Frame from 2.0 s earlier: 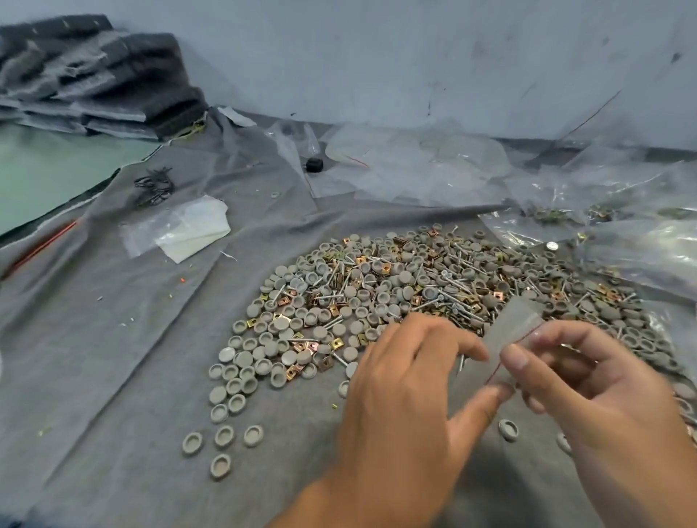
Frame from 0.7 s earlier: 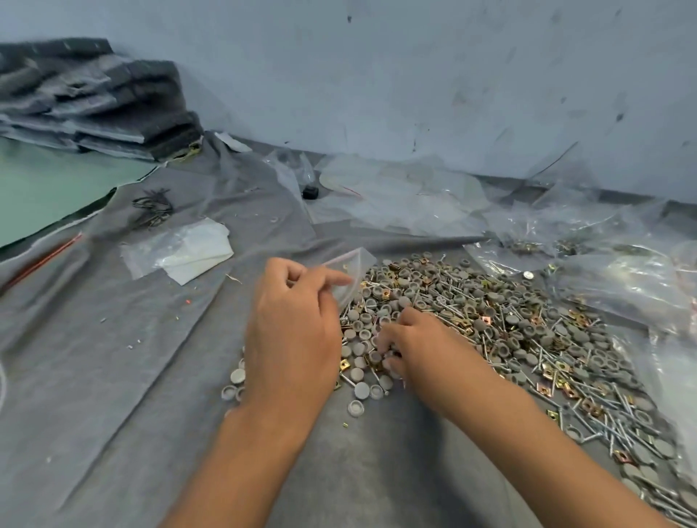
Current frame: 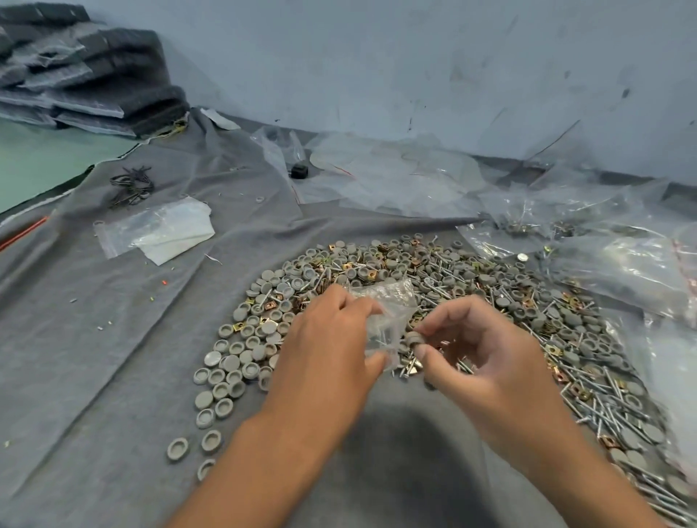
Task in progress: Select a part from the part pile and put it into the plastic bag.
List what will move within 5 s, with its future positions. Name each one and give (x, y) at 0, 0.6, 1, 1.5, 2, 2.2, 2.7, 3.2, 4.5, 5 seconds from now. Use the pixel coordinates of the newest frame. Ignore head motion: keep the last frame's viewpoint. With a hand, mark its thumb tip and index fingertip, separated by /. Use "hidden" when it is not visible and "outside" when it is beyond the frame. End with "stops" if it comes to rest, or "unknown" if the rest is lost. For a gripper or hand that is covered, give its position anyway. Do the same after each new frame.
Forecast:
clear zip bag with red stripe: (387, 308) (390, 315) (345, 282) (377, 317) (380, 321) (305, 242) (351, 302) (374, 331) (381, 328) (386, 332)
gray plastic cap: hidden hidden hidden hidden hidden hidden (379, 363) (384, 333) hidden hidden
square brass nut: hidden hidden hidden hidden hidden hidden hidden hidden (432, 364) (406, 340)
left hand: (397, 349)/(388, 305) (404, 347)/(393, 292) (334, 316)/(333, 267) (379, 342)/(378, 295) (396, 338)/(392, 282) (323, 260)/(299, 207) (359, 315)/(357, 262) (389, 347)/(393, 307) (399, 349)/(392, 289) (405, 359)/(404, 303)
right hand: (410, 350)/(419, 334) (419, 339)/(434, 328) (390, 371)/(390, 324) (411, 344)/(407, 330) (418, 345)/(422, 332) (400, 368)/(392, 348) (392, 380)/(370, 358) (389, 341)/(387, 324) (422, 365)/(417, 346) (401, 348)/(405, 335)

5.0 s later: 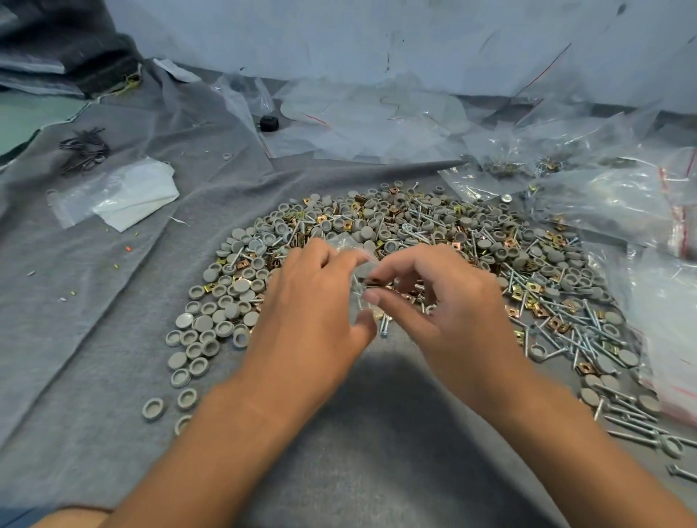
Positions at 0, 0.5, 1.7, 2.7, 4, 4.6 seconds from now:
right hand: (369, 290)/(373, 277) (411, 292)/(407, 271) (397, 282)/(402, 261) (411, 304)/(406, 295) (410, 321)/(408, 307) (382, 295)/(378, 278)

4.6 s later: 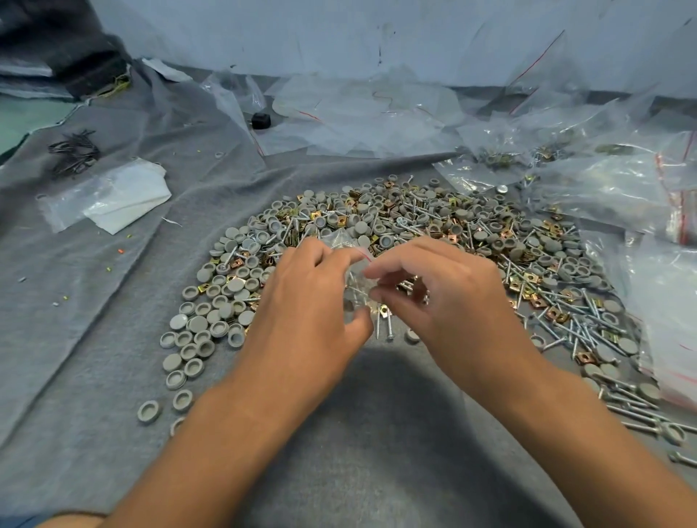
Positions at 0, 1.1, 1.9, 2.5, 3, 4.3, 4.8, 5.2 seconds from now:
clear zip bag with red stripe: (356, 279) (355, 279) (333, 266) (338, 269) (352, 278) (349, 277) (351, 278) (360, 274)
silver screw: hidden hidden hidden (392, 315) (379, 270) hidden hidden hidden
silver screw: hidden hidden hidden hidden hidden (393, 314) (370, 269) (367, 295)
left hand: (375, 301)/(371, 235) (374, 298)/(369, 243) (350, 284)/(339, 222) (359, 286)/(346, 222) (367, 297)/(363, 243) (366, 296)/(359, 234) (372, 298)/(369, 251) (395, 294)/(371, 231)
right hand: (377, 290)/(372, 272) (374, 279)/(364, 275) (361, 295)/(364, 269) (407, 312)/(399, 302) (370, 273)/(359, 256) (390, 309)/(386, 301) (366, 275)/(362, 260) (394, 259)/(383, 223)

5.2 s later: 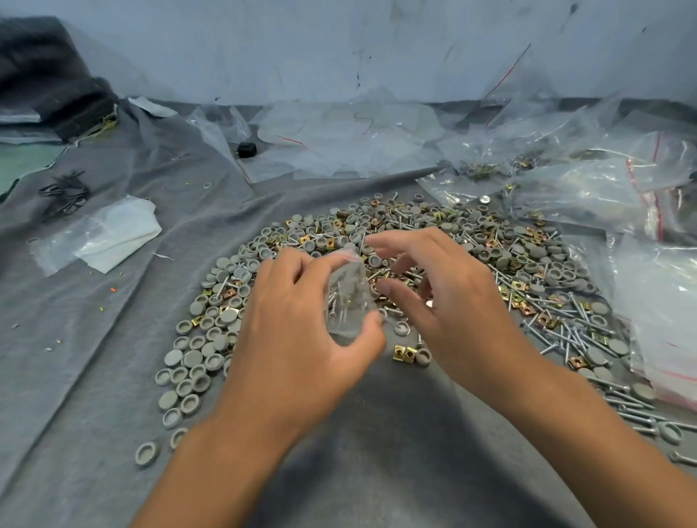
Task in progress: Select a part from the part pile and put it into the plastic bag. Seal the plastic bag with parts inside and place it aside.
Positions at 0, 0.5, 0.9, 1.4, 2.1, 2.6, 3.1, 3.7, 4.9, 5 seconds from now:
clear zip bag with red stripe: (348, 296) (333, 271) (327, 272) (354, 280) (437, 432) (394, 388) (420, 364) (380, 339) (388, 307) (388, 311)
silver screw: (358, 315) (358, 343) (373, 286) hidden hidden hidden hidden hidden hidden hidden
left hand: (383, 314)/(356, 253) (357, 278)/(335, 227) (360, 288)/(337, 228) (384, 296)/(366, 231) (484, 472)/(447, 421) (440, 450)/(460, 440) (404, 392)/(424, 361) (371, 281)/(328, 235) (371, 283)/(314, 242) (370, 284)/(309, 253)
right hand: (380, 278)/(367, 244) (371, 348)/(355, 322) (383, 286)/(380, 292) (395, 250)/(389, 214) (426, 271)/(418, 271) (433, 267)/(431, 268) (423, 280)/(409, 282) (408, 272)/(390, 276) (421, 253)/(410, 256) (409, 269)/(397, 273)

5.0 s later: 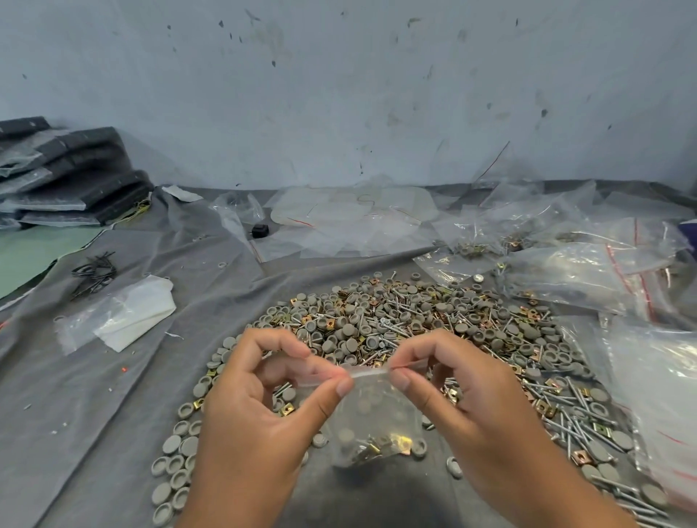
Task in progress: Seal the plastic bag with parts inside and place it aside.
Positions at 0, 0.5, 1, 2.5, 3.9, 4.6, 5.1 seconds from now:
clear zip bag with red stripe: (372, 416) (368, 423) (376, 432) (397, 417) (395, 417) (485, 212) (495, 233)
left hand: (356, 389)/(303, 358) (364, 391)/(310, 349) (374, 395)/(321, 356) (361, 389)/(289, 372) (362, 392)/(357, 385) (309, 356)/(315, 322) (317, 356)/(327, 323)
right hand: (392, 375)/(383, 374) (375, 389)/(377, 383) (374, 388)/(374, 391) (404, 373)/(406, 379) (420, 375)/(408, 347) (525, 181)/(520, 188) (685, 488)/(672, 427)

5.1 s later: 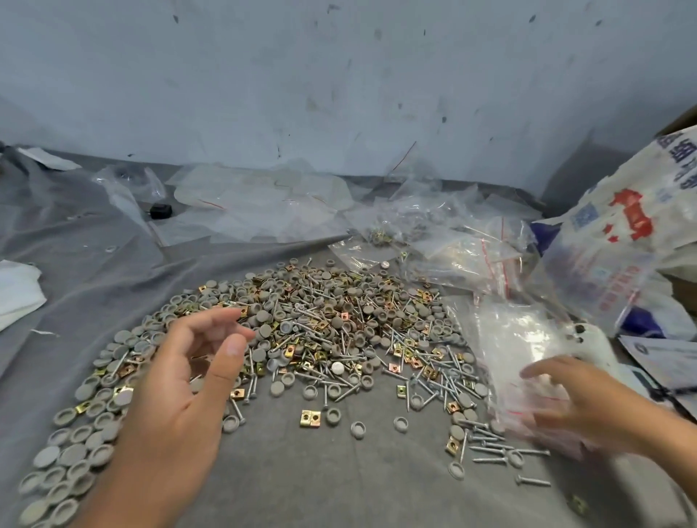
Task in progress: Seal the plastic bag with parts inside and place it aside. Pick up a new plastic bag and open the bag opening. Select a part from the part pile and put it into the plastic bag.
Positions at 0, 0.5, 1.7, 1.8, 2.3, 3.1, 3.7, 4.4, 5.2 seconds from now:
clear zip bag with red stripe: (523, 359) (568, 367) (403, 348) (322, 345) (292, 369) (261, 322) (252, 319) (221, 306) (235, 353)
left hand: (229, 344)/(240, 311) (283, 357)/(281, 335) (326, 388)/(328, 363) (337, 402)/(319, 367) (283, 367)/(284, 354) (209, 365)/(239, 336) (224, 347)/(239, 320) (232, 349)/(206, 301) (267, 423)/(257, 351)
right hand: (521, 422)/(517, 379) (533, 374)/(541, 371) (368, 329)/(389, 298) (302, 357)/(326, 327) (299, 359)/(319, 337) (330, 371)/(333, 358) (339, 360)/(336, 353) (334, 372)/(337, 365) (361, 329)/(351, 324)

